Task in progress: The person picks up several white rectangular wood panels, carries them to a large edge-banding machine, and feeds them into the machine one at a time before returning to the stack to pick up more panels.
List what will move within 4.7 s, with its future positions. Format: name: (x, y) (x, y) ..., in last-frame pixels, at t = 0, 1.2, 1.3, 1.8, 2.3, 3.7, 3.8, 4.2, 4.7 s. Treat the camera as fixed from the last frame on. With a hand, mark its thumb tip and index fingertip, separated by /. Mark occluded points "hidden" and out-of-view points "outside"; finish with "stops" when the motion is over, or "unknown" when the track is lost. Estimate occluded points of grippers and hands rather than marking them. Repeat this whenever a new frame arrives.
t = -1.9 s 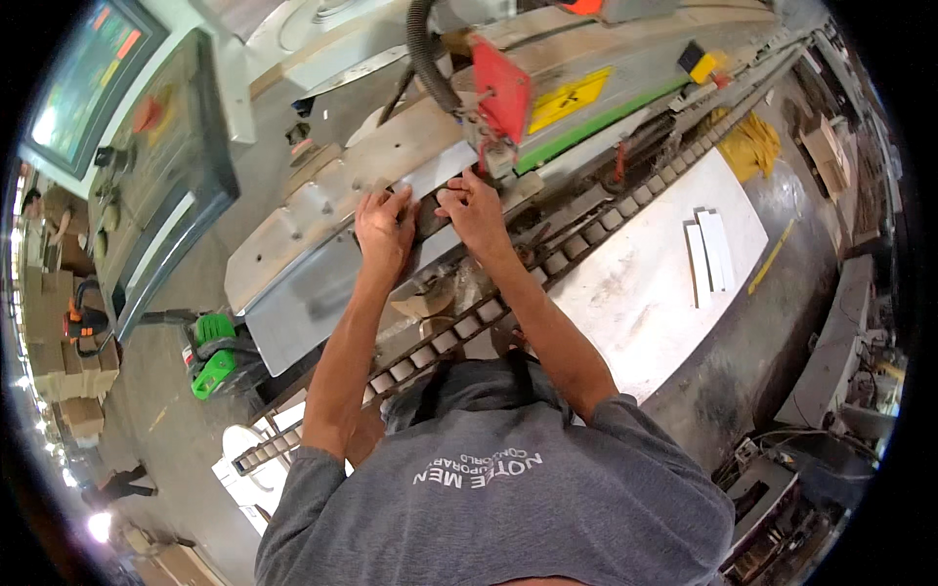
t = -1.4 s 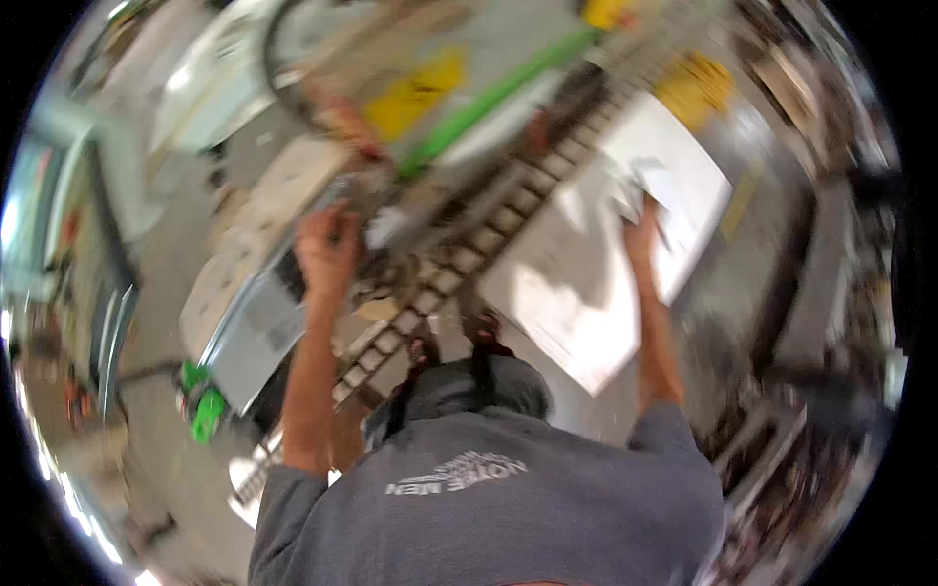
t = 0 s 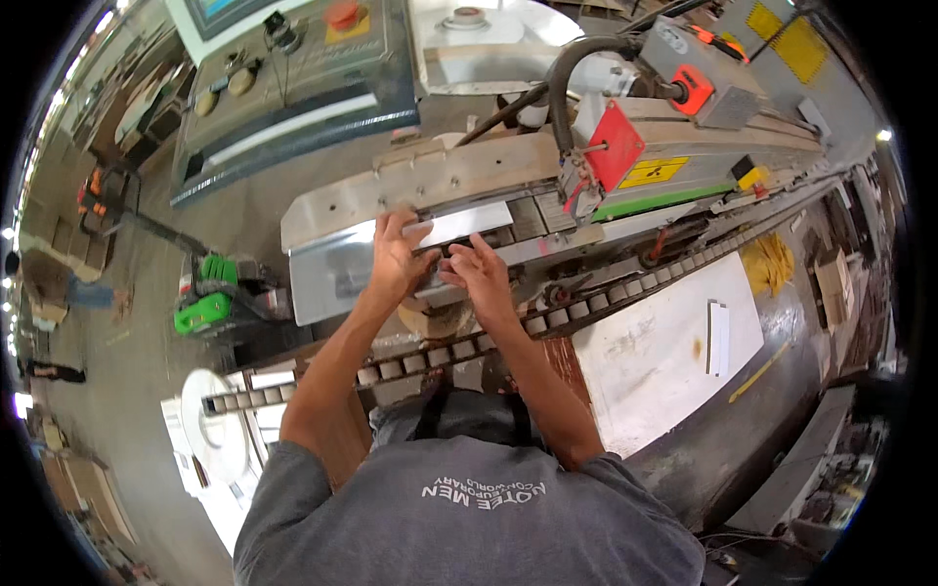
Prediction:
narrow white wood panel: (457, 224) (482, 203) (493, 201) (553, 186) hidden hidden hidden hidden hidden
narrow white wood panel: (715, 337) (715, 337) (715, 337) (715, 337) (714, 341) (463, 217) (459, 212) (459, 212) (467, 208)
left hand: (430, 251)/(429, 223) (433, 233)/(431, 215) (443, 231)/(442, 213) (518, 213)/(515, 198) (490, 242)/(494, 227) (432, 237)/(421, 213) (418, 243)/(409, 219) (416, 239)/(415, 220) (416, 238)/(416, 221)
right hand: (456, 254)/(475, 233) (468, 231)/(473, 237) (479, 228)/(482, 233) (538, 245)/(544, 222) (693, 328)/(716, 325) (457, 239)/(462, 229) (452, 235)/(453, 232) (450, 236)/(456, 244) (447, 234)/(456, 242)

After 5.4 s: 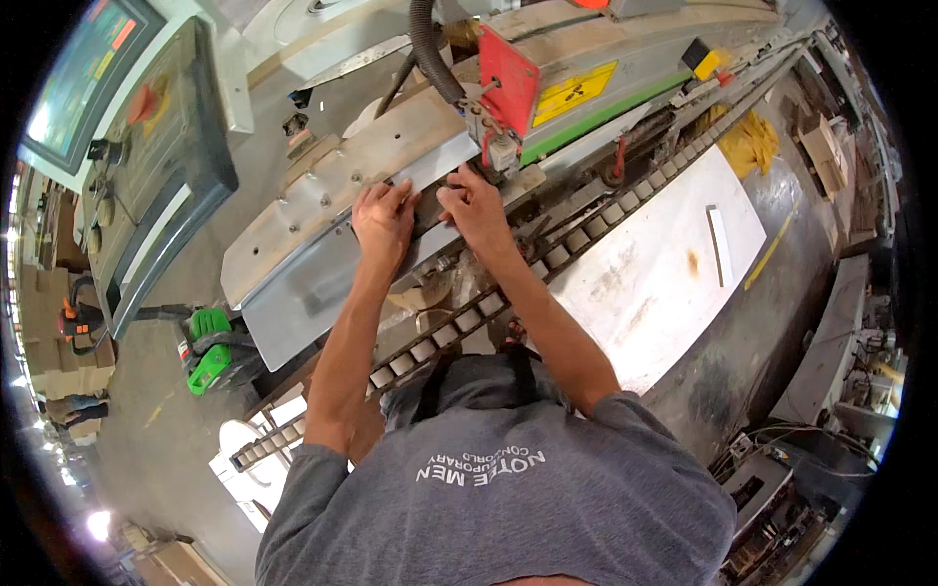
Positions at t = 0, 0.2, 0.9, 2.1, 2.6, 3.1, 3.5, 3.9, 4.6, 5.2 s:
narrow white wood panel: (435, 166) (477, 146) hidden hidden hidden hidden hidden hidden hidden hidden
narrow white wood panel: (720, 245) (720, 245) (685, 248) (379, 210) (376, 205) (382, 201) (412, 179) (461, 150) hidden hidden
left hand: (414, 198)/(409, 184) (439, 173)/(433, 164) (445, 258)/(442, 240) (358, 251)/(347, 230) (350, 248)/(337, 229) (351, 244)/(340, 226) (376, 225)/(367, 205) (460, 171)/(439, 162) (420, 382)/(404, 377) (467, 503)/(456, 503)
right hand: (441, 196)/(446, 191) (517, 248)/(516, 227) (676, 253)/(679, 255) (385, 241)/(405, 210) (383, 233)/(398, 207) (385, 227)/(397, 208) (411, 208)/(413, 200) (483, 248)/(480, 228) (447, 404)/(407, 361) outside

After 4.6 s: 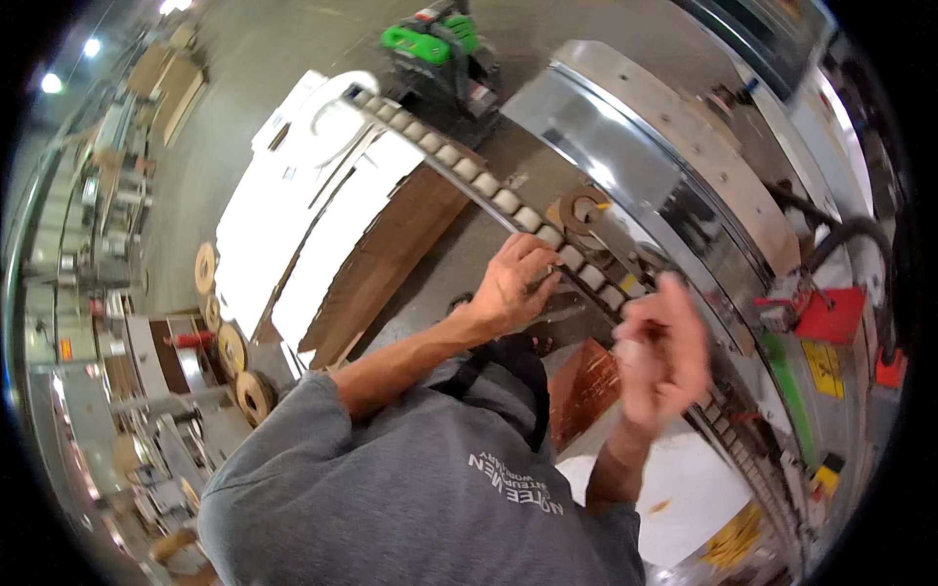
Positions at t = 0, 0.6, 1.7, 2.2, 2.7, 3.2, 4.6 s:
bunch of white wood panels: (300, 305) (300, 305) (300, 305) (302, 322) (298, 323) stops
left hand: (551, 278)/(557, 261) (399, 355)/(396, 344) (291, 355)/(299, 359) (303, 324)/(313, 328) (301, 328)/(313, 329) (295, 330)/(318, 332) (294, 339)/(316, 343)
right hand: (628, 337)/(663, 283) (242, 383)/(200, 324) (339, 358)/(360, 354) (313, 329)/(335, 323) (309, 337)/(328, 332) (315, 325)/(331, 327) (301, 332)/(325, 320)

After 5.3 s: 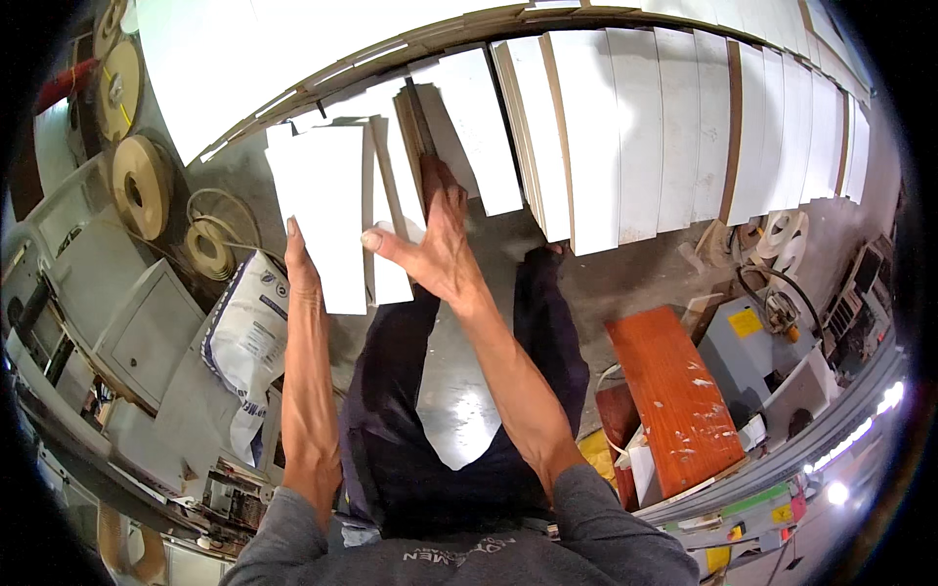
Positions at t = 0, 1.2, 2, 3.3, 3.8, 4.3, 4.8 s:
bunch of white wood panels: (349, 205) outside (781, 506) (691, 524) stops
left hand: (292, 215)/(320, 197) (468, 580)/(504, 413) (808, 463)/(788, 434) (702, 512)/(704, 476) (710, 506)/(711, 481) (708, 515)/(715, 481) (711, 514)/(717, 485)
right hand: (355, 254)/(430, 162) (580, 568)/(684, 459) (752, 509)/(757, 472) (681, 520)/(673, 495) (685, 520)/(675, 497) (673, 525)/(661, 500) (675, 515)/(657, 511)

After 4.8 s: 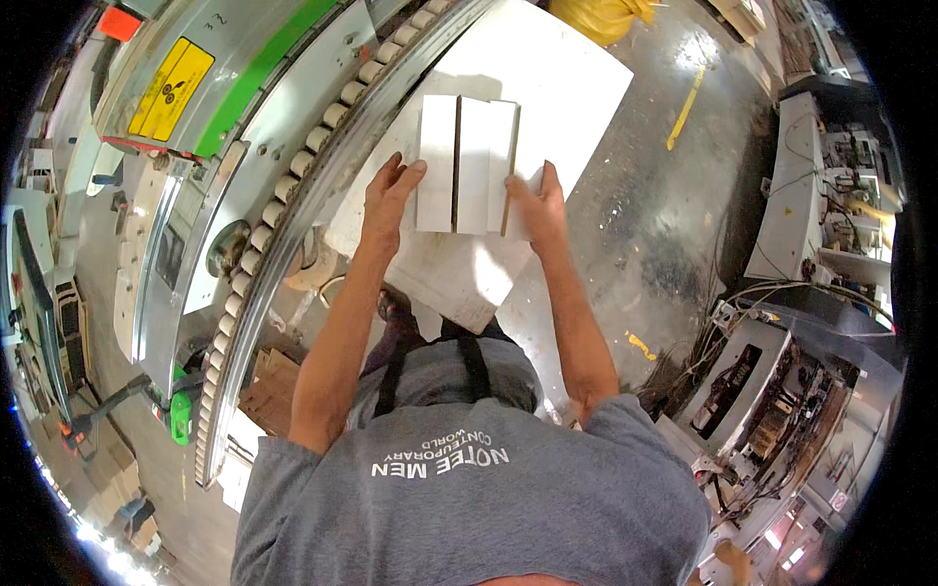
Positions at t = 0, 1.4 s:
bunch of white wood panels: (466, 166) (493, 161)
left hand: (422, 164)/(400, 155) (457, 197)/(435, 177)
right hand: (504, 180)/(539, 161) (557, 112)/(560, 117)

